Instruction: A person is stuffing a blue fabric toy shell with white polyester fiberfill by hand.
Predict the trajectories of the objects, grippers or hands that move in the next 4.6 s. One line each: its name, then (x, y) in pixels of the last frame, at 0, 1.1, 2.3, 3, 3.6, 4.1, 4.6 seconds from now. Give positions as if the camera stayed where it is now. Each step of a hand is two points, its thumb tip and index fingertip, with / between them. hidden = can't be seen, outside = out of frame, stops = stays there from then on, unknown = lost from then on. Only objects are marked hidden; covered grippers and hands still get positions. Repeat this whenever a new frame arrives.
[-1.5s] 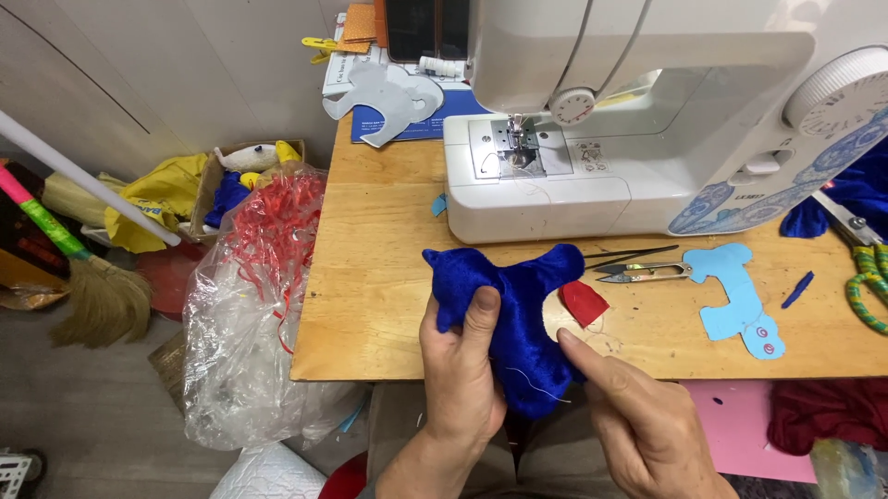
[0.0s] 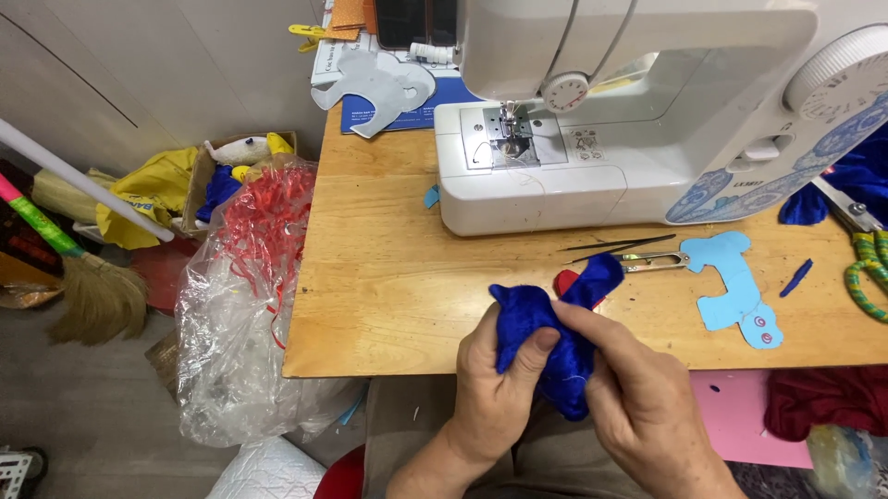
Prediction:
blue velvet toy shell: (552, 340) (535, 345) (573, 386) (568, 368) (565, 366) (534, 346) (549, 366)
left hand: (549, 334)/(544, 325) (494, 318)/(523, 293) (564, 359)/(590, 342) (553, 361)/(559, 343) (548, 352)/(556, 346) (499, 330)/(524, 293) (529, 335)/(570, 322)
right hand: (600, 367)/(563, 313) (592, 374)/(557, 327) (584, 387)/(579, 373) (631, 382)/(584, 346) (603, 369)/(581, 347) (597, 384)/(560, 326) (586, 388)/(555, 355)

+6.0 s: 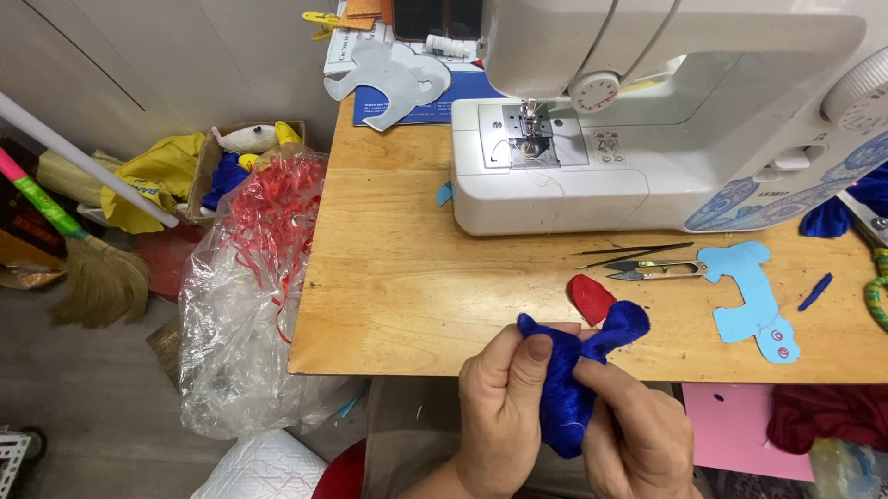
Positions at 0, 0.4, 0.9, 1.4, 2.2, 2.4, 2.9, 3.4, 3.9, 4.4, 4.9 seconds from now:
left hand: (543, 338)/(576, 333) (554, 345)/(585, 330) (538, 348)/(583, 331) (570, 359)/(577, 327) (525, 334)/(552, 323) (545, 336)/(572, 330) (561, 345)/(594, 335) (557, 343)/(569, 339) (567, 354)/(572, 346) (538, 338)/(550, 337) (519, 334)/(546, 334)
right hand: (598, 395)/(579, 369) (589, 387)/(583, 364) (606, 399)/(585, 367) (598, 389)/(586, 361) (592, 397)/(562, 351) (596, 399)/(573, 358) (595, 395)/(578, 365) (600, 393)/(579, 360) (597, 380)/(588, 353) (598, 392)/(576, 346) (595, 397)/(568, 348)

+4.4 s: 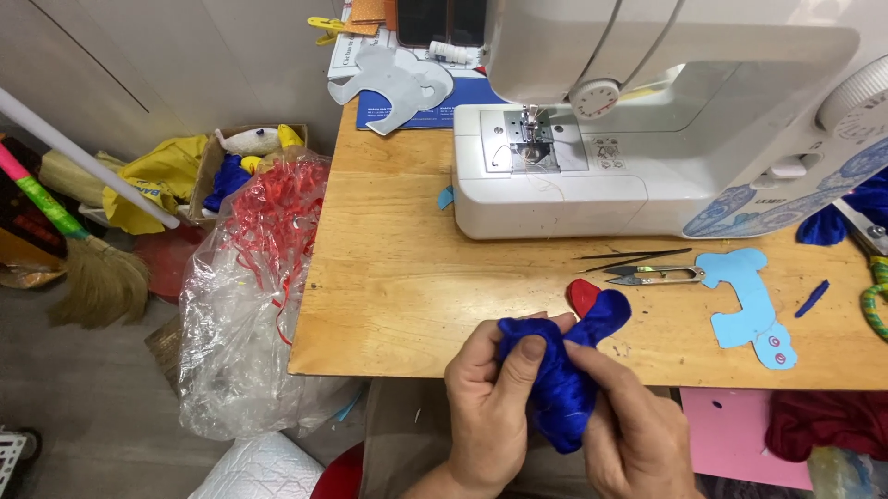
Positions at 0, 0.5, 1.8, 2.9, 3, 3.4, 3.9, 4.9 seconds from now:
blue velvet toy shell: (556, 373) (551, 372) (553, 363) (545, 355) (554, 357) (551, 369) (556, 382) (560, 378)
left hand: (537, 339)/(549, 338) (519, 335)/(545, 335) (523, 327)/(547, 304) (499, 328)/(523, 296) (518, 336)/(535, 302) (529, 335)/(565, 316) (538, 340)/(573, 339) (550, 345)/(561, 331)
right hand: (596, 394)/(575, 349) (594, 399)/(567, 350) (607, 388)/(572, 338) (593, 391)/(576, 336) (588, 384)/(579, 331) (585, 392)/(562, 349) (584, 396)/(564, 363) (587, 393)/(567, 363)

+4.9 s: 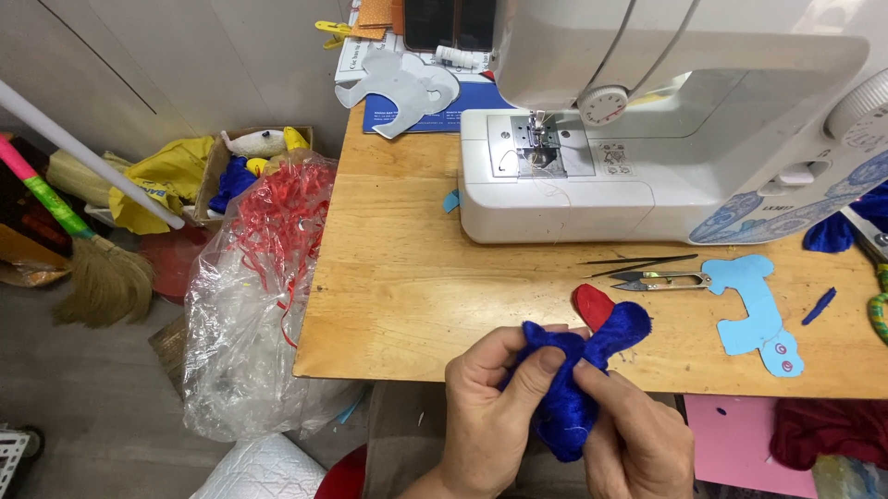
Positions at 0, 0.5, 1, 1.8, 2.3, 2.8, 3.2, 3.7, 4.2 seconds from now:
blue velvet toy shell: (568, 384) (552, 365) (558, 378) (555, 375) (561, 380) (542, 353) (541, 358) (555, 318) (546, 288)
left hand: (559, 351)/(569, 337) (531, 334)/(528, 307) (555, 341)/(565, 337) (543, 334)/(567, 334) (552, 345)/(576, 331) (515, 305)/(519, 312) (498, 335)/(521, 270) (532, 299)/(505, 277) (529, 263)/(496, 250)
right hand: (594, 399)/(575, 369) (596, 390)/(568, 345) (592, 396)/(577, 361) (581, 396)/(572, 356) (585, 397)/(572, 363) (585, 385)/(563, 331) (578, 378)/(561, 331) (573, 363)/(582, 367) (576, 335)/(623, 255)

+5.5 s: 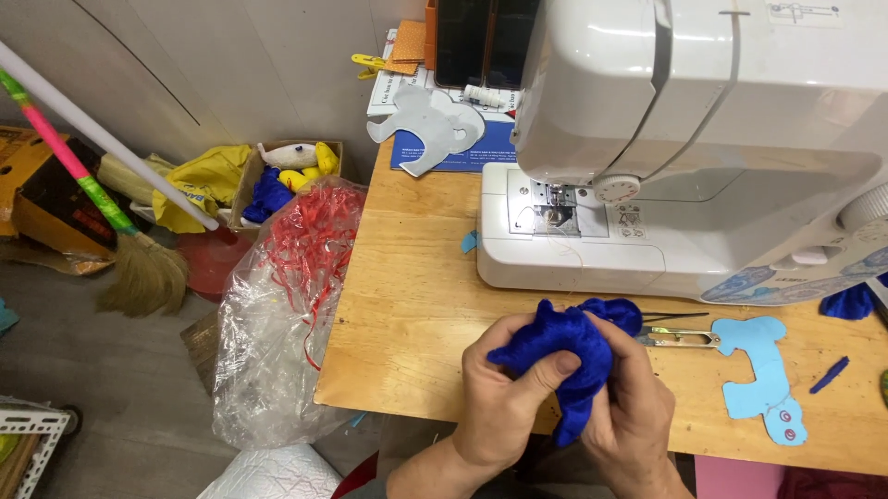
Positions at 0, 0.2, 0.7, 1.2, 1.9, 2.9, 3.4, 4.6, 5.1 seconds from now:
blue velvet toy shell: (572, 352) (571, 343) (575, 351) (558, 341) (569, 357) (539, 329) (486, 319) (461, 315) (461, 312)
left hand: (576, 355)/(557, 327) (571, 349)/(554, 316) (559, 326)/(559, 320) (533, 317)/(533, 294) (543, 331)/(545, 310) (526, 331)/(504, 299) (483, 321)/(473, 286) (456, 306)/(453, 293) (453, 298)/(455, 295)
right hand: (586, 360)/(596, 322) (592, 358)/(590, 315) (589, 361)/(594, 318) (595, 377)/(580, 310) (614, 383)/(596, 326) (573, 357)/(564, 291) (591, 381)/(547, 344) (511, 393)/(526, 343) (513, 378)/(521, 339)

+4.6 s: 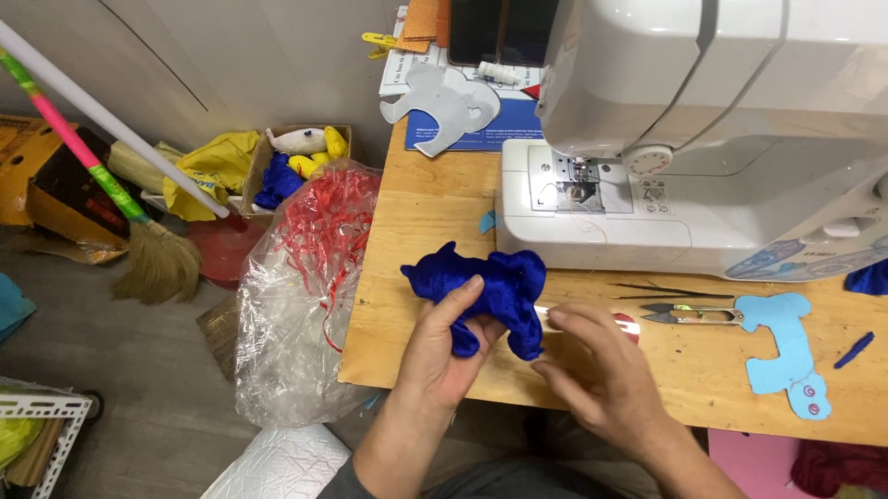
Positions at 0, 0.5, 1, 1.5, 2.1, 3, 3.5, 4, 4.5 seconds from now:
blue velvet toy shell: (486, 288) (485, 286) (483, 278) (476, 286) (483, 292) (514, 296) (542, 318) (541, 328) (576, 357)
left hand: (480, 279)/(477, 268) (477, 272)/(478, 270) (474, 263)/(477, 259) (519, 324)/(509, 310) (524, 340)/(524, 336) (475, 352)/(437, 321) (539, 340)/(516, 323) (517, 315)/(508, 337) (572, 384)/(537, 409)
right hand: (537, 365)/(553, 314) (539, 350)/(547, 311) (552, 324)/(542, 316) (532, 326)/(527, 312) (542, 333)/(549, 327) (531, 320)/(558, 321) (549, 331)/(590, 353) (569, 332)/(565, 331) (576, 357)/(616, 390)

